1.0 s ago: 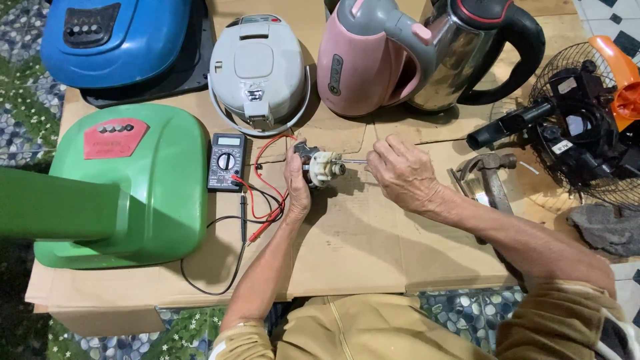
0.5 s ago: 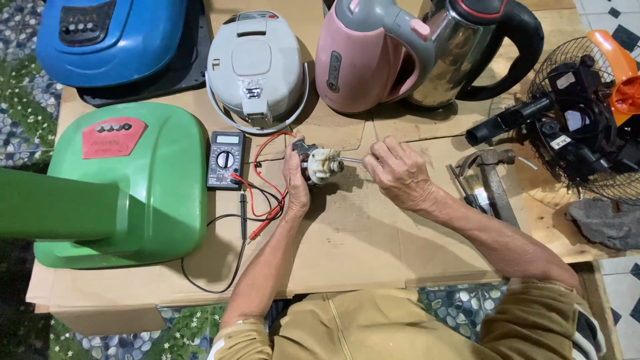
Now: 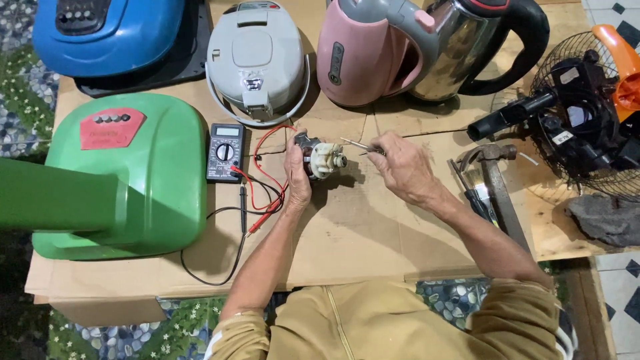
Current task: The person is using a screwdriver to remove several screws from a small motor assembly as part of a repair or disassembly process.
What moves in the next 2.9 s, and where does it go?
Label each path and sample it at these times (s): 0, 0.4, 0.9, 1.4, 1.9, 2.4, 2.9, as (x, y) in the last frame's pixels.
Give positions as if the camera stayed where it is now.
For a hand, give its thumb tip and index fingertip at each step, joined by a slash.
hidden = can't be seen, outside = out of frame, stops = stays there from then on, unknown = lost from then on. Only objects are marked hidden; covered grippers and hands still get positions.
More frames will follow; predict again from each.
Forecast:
screwdriver with metal shaft: (367, 148) (353, 147) (343, 147) stops
right hand: (369, 155)/(374, 150) (343, 151)/(348, 150) (338, 155)/(345, 151) (340, 158)/(345, 151) (345, 162)/(348, 154) (343, 161)/(348, 155) (341, 157)/(345, 150)

